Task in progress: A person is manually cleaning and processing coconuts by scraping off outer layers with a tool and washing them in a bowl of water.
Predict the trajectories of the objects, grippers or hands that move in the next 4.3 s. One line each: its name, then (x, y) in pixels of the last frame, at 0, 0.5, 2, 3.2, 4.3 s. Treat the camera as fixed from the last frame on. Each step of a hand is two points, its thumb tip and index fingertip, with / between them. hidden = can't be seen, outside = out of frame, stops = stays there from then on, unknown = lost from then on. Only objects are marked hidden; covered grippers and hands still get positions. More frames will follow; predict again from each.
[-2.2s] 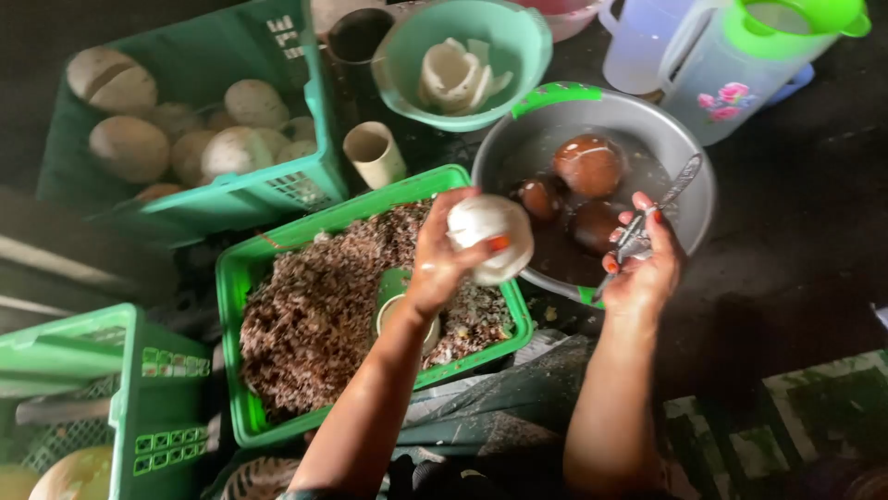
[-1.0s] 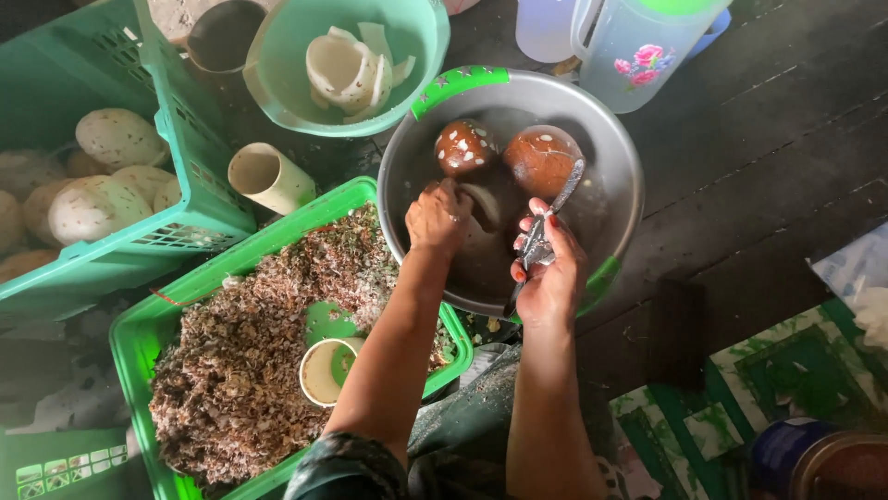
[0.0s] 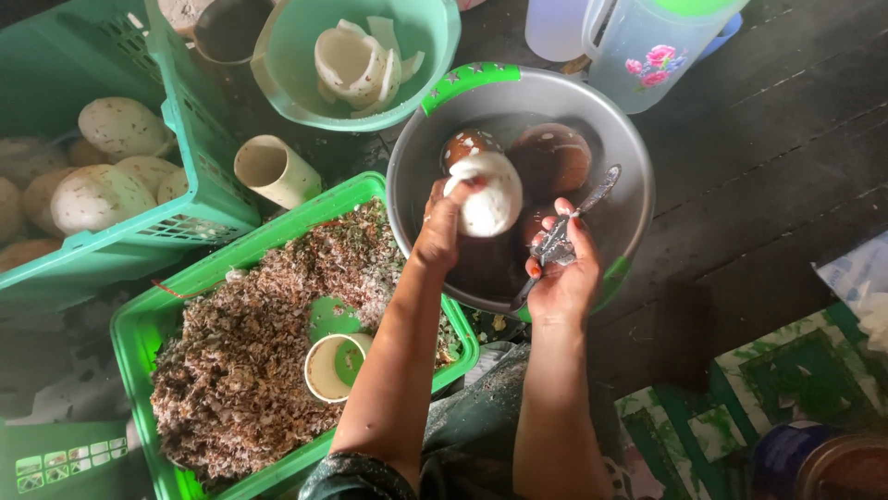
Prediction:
peeled white coconut with a cracked end: (486, 193) (473, 187) (184, 93) stops
metal scraping tool: (559, 236) (551, 239) (607, 235) (589, 233) (537, 216)
large brown coconut: (551, 160) (551, 160) (551, 160) (522, 106) (489, 191)
left hand: (488, 176)/(474, 180) (430, 162)/(469, 167) (482, 194)/(476, 162) (479, 119)/(495, 105) (467, 153)/(443, 154)
right hand: (578, 218)/(566, 203) (570, 218)/(556, 206) (624, 222)/(615, 208) (608, 215)/(598, 202) (545, 193)/(539, 186)

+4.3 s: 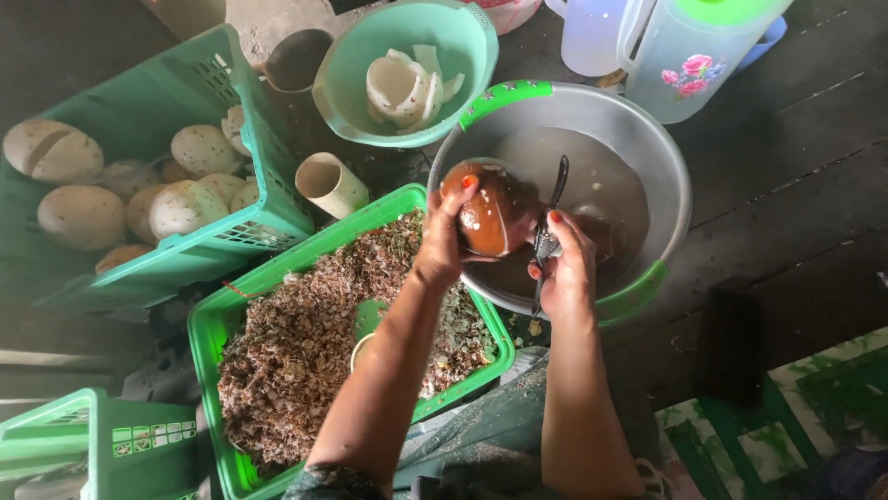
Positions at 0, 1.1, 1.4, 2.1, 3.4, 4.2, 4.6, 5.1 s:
metal scraping tool: (547, 233) (573, 230) (561, 234) (526, 289) (523, 295) (530, 261) (516, 266) (513, 261)
large brown coconut: (488, 208) (510, 221) (498, 208) (519, 196) (516, 174) (503, 192) (515, 163) (526, 169)
left hand: (473, 175)/(456, 177) (451, 184)/(508, 196) (463, 205)/(489, 200) (444, 167)/(510, 184) (443, 146)/(522, 164) (439, 162)/(487, 166) (448, 132)/(502, 150) (465, 126)/(503, 145)
right hand: (553, 211)/(549, 204) (557, 219)/(571, 199) (550, 209)/(561, 197) (552, 224)/(545, 217) (548, 207)/(527, 208) (549, 207)/(536, 212) (508, 227)/(503, 230) (517, 219)/(510, 222)

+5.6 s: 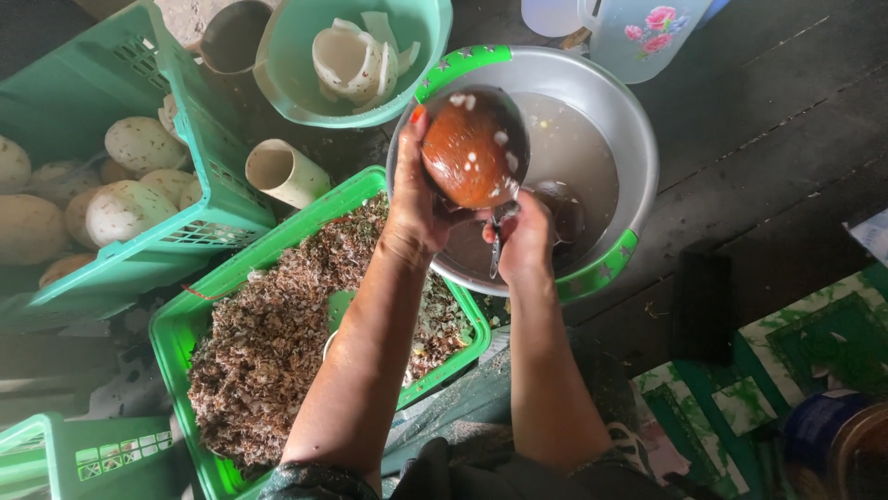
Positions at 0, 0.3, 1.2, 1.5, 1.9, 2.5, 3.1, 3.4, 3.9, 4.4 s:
metal scraping tool: (499, 226) (504, 204) (513, 211) (488, 210) (493, 211) (477, 228) (474, 228) (474, 230) (512, 210) (520, 199)
large brown coconut: (475, 147) (463, 169) (464, 150) (457, 126) (460, 137) (470, 139) (454, 138) (452, 140) (469, 175) (471, 149)
left hand: (419, 101)/(440, 120) (427, 132)/(426, 141) (407, 107)/(428, 122) (389, 94)/(425, 111) (394, 97)/(423, 123) (406, 99)/(431, 121) (398, 107)/(417, 129) (391, 105)/(415, 127) (428, 127)/(429, 145) (433, 161)/(441, 158)
right hand: (510, 185)/(502, 189) (506, 173)/(509, 169) (507, 162)/(512, 167) (478, 187)/(479, 191) (489, 187)/(482, 194) (473, 192)/(467, 216) (463, 190)/(466, 215) (460, 192)/(463, 203) (512, 160)/(520, 148) (538, 164)/(514, 160)

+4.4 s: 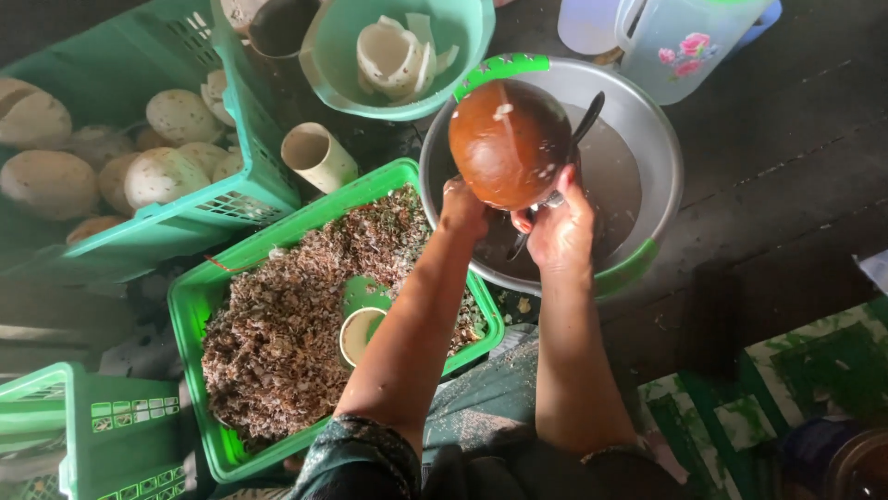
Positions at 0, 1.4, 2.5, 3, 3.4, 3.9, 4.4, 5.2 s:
metal scraping tool: (551, 194) (538, 190) (538, 188) (536, 193) (433, 190) (414, 217) (409, 245) (405, 257)
large brown coconut: (509, 143) (475, 138) (470, 157) (420, 180) (401, 262) (388, 268) (393, 273) (389, 282)
left hand: (464, 156)/(470, 155) (469, 160)/(436, 101) (511, 155)/(437, 106) (390, 147)/(383, 150) (454, 284)/(368, 219) (434, 304)/(346, 238) (434, 308)/(361, 246) (432, 322)/(372, 253)
right hand: (573, 162)/(548, 158) (538, 164)/(535, 148) (530, 162)/(531, 153) (530, 165)/(529, 157) (446, 207)/(439, 189) (419, 233)/(396, 219) (388, 236)/(380, 230) (366, 254)/(398, 240)

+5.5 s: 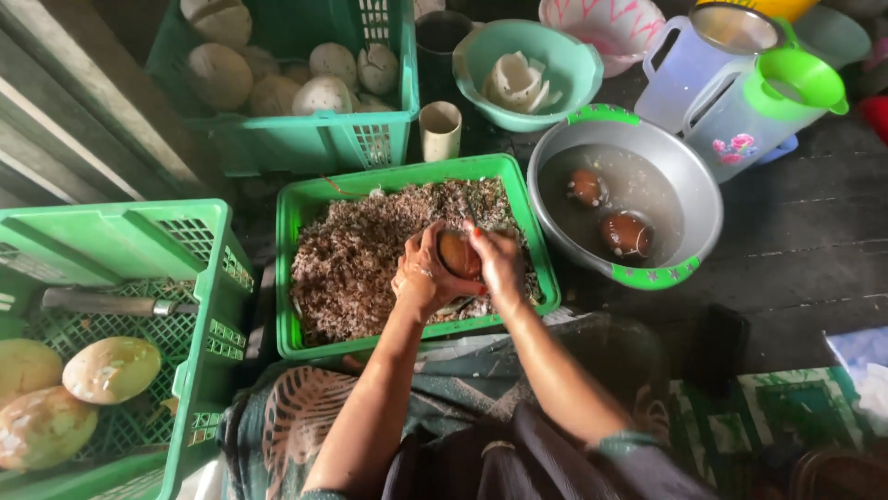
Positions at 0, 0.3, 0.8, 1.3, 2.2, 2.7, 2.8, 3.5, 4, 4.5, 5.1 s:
left hand: (489, 296)/(440, 227) (478, 293)/(447, 234) (480, 304)/(452, 232) (479, 309)/(457, 234) (471, 307)/(445, 236) (467, 304)/(448, 237) (467, 301)/(457, 235) (470, 295)/(449, 233) (470, 302)/(451, 240) (478, 302)/(449, 232) (471, 310)/(447, 237)
right hand: (473, 223)/(470, 249) (468, 219)/(461, 228) (466, 225)/(466, 235) (447, 237)/(453, 246) (471, 237)/(465, 239) (474, 235)/(464, 263) (480, 236)/(465, 233) (465, 230)/(457, 233) (454, 242)/(449, 240) (474, 236)/(463, 248) (467, 222)/(458, 246)

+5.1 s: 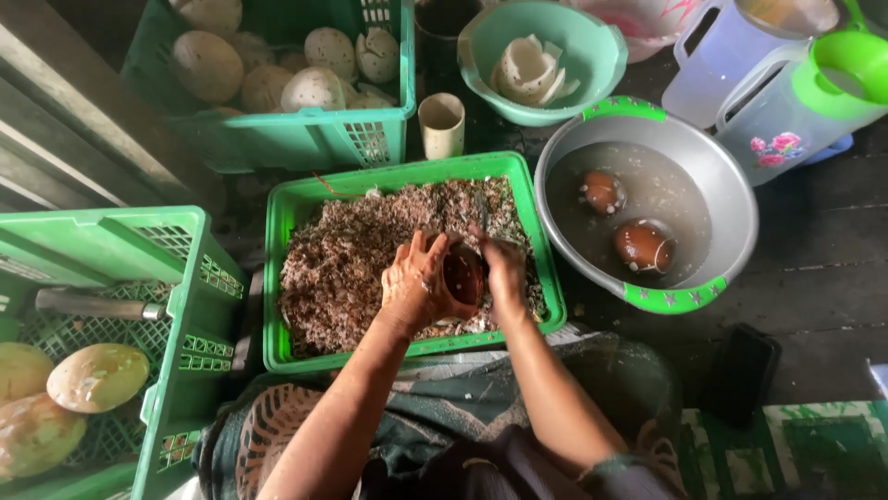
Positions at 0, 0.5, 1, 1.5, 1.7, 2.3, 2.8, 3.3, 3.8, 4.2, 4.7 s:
metal scraping tool: (483, 236) (488, 245) (458, 258) (482, 242) (452, 252) (485, 249) (465, 252) (463, 255) (482, 236) (488, 236) (489, 248)
large brown coconut: (459, 274) (458, 272) (442, 284) (461, 275) (439, 285) (454, 267) (446, 281) (443, 278) (465, 271) (465, 269) (464, 276)
left hand: (474, 320)/(451, 241) (469, 307)/(453, 241) (467, 301)/(449, 233) (470, 316)/(456, 238) (468, 298)/(448, 226) (472, 304)/(447, 232) (441, 261)/(453, 240) (467, 296)/(451, 225) (472, 312)/(460, 238) (477, 310)/(457, 238) (470, 318)/(466, 242)
right hand: (469, 228)/(460, 253) (501, 252)/(478, 236) (450, 274)/(446, 255) (471, 236)/(463, 235) (440, 265)/(436, 243) (466, 252)/(461, 258) (448, 265)/(450, 251) (453, 274)/(452, 253) (468, 225)/(464, 227) (477, 232)/(469, 238) (477, 240)/(472, 243)

